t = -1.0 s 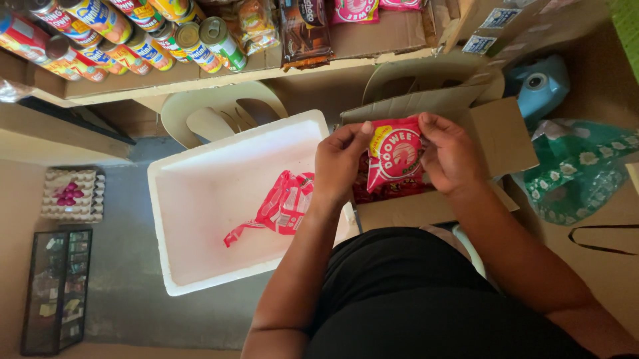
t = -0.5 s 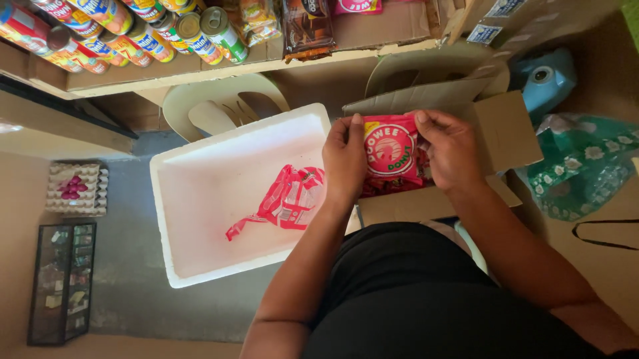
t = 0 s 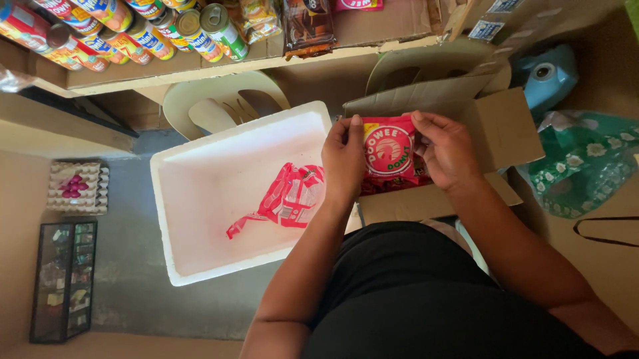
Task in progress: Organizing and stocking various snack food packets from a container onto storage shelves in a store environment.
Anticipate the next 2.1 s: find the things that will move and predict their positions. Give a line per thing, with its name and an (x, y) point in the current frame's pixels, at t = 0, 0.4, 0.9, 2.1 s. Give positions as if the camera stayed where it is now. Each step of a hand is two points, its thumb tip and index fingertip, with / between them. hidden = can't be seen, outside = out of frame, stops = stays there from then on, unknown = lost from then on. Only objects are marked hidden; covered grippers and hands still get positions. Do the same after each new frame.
pink Doowee donut packet: (387, 150) (377, 129) (399, 21) outside
left hand: (356, 118)/(363, 124) (345, 105)/(353, 109) (390, 16)/outside outside
right hand: (420, 118)/(412, 118) (406, 135)/(401, 123) (424, 24)/(425, 19) (416, 8)/outside

